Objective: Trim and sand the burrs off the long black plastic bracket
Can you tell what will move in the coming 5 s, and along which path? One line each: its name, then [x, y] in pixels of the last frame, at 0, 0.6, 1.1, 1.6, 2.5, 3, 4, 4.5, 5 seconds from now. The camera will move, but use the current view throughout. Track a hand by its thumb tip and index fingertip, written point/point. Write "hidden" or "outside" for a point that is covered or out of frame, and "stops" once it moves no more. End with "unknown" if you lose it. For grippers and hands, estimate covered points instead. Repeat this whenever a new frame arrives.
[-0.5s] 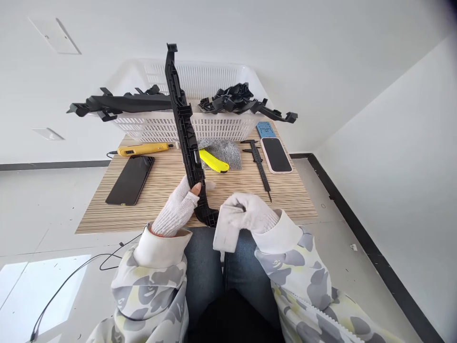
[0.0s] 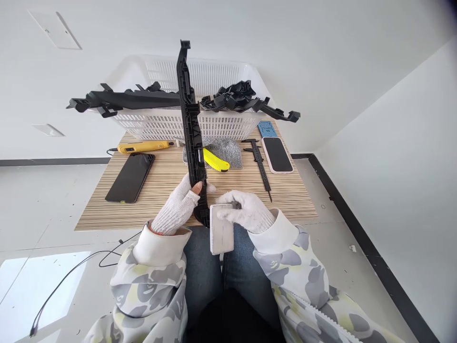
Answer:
white and grey sanding block: [221, 229] [223, 202] [220, 204] [217, 213] [230, 217] [230, 193] [223, 195] [220, 207] [217, 220]
right hand: [217, 209]/[218, 201] [218, 192]/[221, 191] [216, 188]/[218, 188] [215, 193]/[221, 190] [230, 195]/[229, 192] [245, 174]/[244, 175] [233, 184]/[235, 181] unknown

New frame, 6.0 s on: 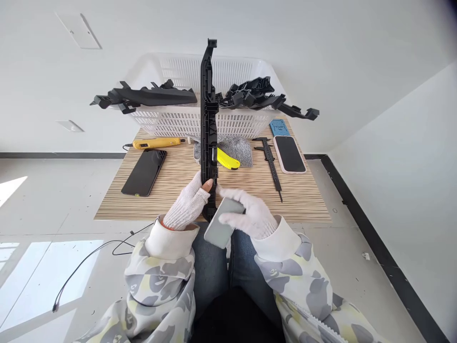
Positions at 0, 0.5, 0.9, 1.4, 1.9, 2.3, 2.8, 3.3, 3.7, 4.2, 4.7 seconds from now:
long black plastic bracket: [209, 137] [208, 139] [206, 137] [201, 158] [203, 156] [204, 150] [205, 154] [204, 152] [206, 152] [207, 148] [207, 149]
white and grey sanding block: [224, 222] [230, 222] [230, 215] [229, 210] [229, 204] [229, 202] [231, 204] [231, 204] [235, 195] [234, 192] [243, 184]
left hand: [214, 180]/[215, 179] [211, 179]/[215, 179] [213, 177]/[217, 178] [201, 179]/[214, 184] [205, 183]/[207, 167] [203, 179]/[210, 171] [205, 181]/[210, 189] [204, 181]/[210, 186] [205, 181]/[211, 187] stops
right hand: [221, 210]/[222, 189] [224, 214]/[224, 191] [224, 211]/[226, 189] [227, 199]/[228, 184] [226, 192]/[228, 182] [227, 190]/[229, 181] [229, 190]/[229, 182] [230, 190]/[229, 184] [239, 179]/[234, 170] [234, 194]/[237, 168] [246, 187]/[248, 177]

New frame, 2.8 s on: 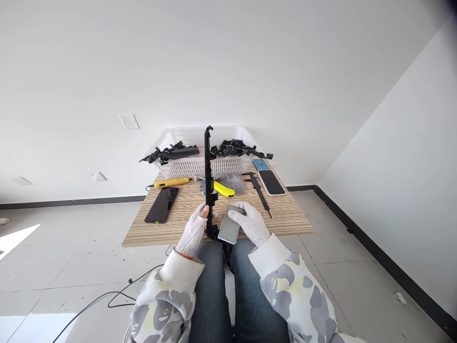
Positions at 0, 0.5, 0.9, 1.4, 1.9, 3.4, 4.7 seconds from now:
long black plastic bracket: [209, 185] [209, 184] [210, 184] [211, 181] [211, 181] [210, 181] [208, 195]
white and grey sanding block: [231, 225] [231, 224] [234, 216] [233, 214] [238, 206] [231, 220] [229, 231]
left hand: [210, 203]/[214, 212] [209, 204]/[214, 211] [210, 203]/[214, 211] [210, 204]/[216, 213] [211, 204]/[216, 212] [209, 202]/[214, 205] [203, 217]/[210, 218]
right hand: [229, 211]/[229, 207] [229, 211]/[229, 208] [235, 201]/[232, 197] [232, 214]/[234, 196] [240, 207]/[243, 201] [231, 214]/[230, 205] [222, 226]/[229, 230]

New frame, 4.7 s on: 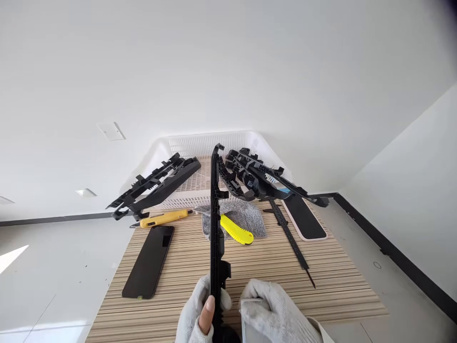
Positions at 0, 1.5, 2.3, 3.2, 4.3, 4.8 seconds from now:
long black plastic bracket: [216, 243] [221, 217] [222, 215] [221, 219] [210, 237] [207, 243]
white and grey sanding block: [254, 322] [239, 264] [227, 263] [225, 260] [227, 250] [225, 264]
left hand: [210, 295]/[220, 279] [235, 298]/[225, 264] [233, 296]/[228, 283] [227, 305]/[228, 294] [228, 292]/[231, 285] [220, 285]/[227, 272]
right hand: [242, 310]/[253, 318] [253, 268]/[245, 256] [236, 273]/[237, 270] [234, 250]/[239, 246] [229, 234]/[239, 244] [232, 248]/[236, 260]

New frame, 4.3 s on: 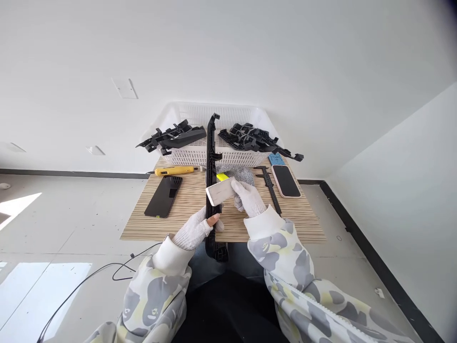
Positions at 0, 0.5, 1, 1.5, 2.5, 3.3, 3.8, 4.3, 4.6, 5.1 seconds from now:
long black plastic bracket: [211, 181] [207, 187] [207, 194] [207, 195] [206, 191] [208, 188] [209, 197] [209, 195] [208, 198] [207, 202]
white and grey sanding block: [222, 191] [220, 201] [313, 186] [316, 195] [320, 212] [252, 192] [222, 182] [217, 184] [215, 186] [208, 195]
left hand: [221, 211]/[222, 216] [215, 210]/[220, 210] [214, 208]/[218, 207] [214, 207]/[216, 210] [214, 207]/[214, 214] [215, 205]/[217, 205] [213, 210]/[216, 198] [217, 207]/[216, 200] [215, 212]/[214, 201] [214, 204]/[217, 209]
right hand: [226, 179]/[231, 191] [226, 189]/[227, 201] [320, 193]/[313, 195] unknown

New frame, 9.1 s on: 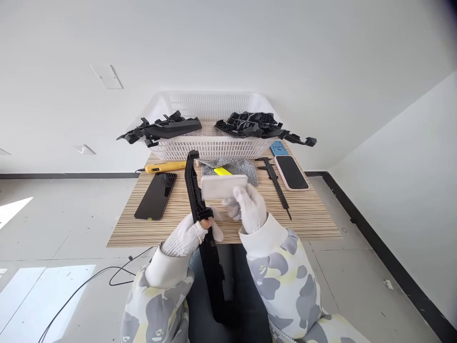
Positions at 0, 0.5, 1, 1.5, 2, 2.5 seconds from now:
long black plastic bracket: [207, 240] [202, 254] [203, 252] [205, 256] [203, 260] [205, 262]
white and grey sanding block: [224, 187] [207, 204] [212, 201] [215, 200] [205, 203] [226, 185]
left hand: [214, 217]/[221, 219] [216, 225]/[223, 232] [221, 221]/[213, 245] [218, 221]/[222, 230] [217, 220]/[219, 227] [217, 219]/[219, 226]
right hand: [230, 187]/[228, 194] [221, 193]/[225, 204] [224, 190]/[226, 205] [227, 187]/[230, 199] [223, 190]/[225, 201] [235, 189]/[233, 188]

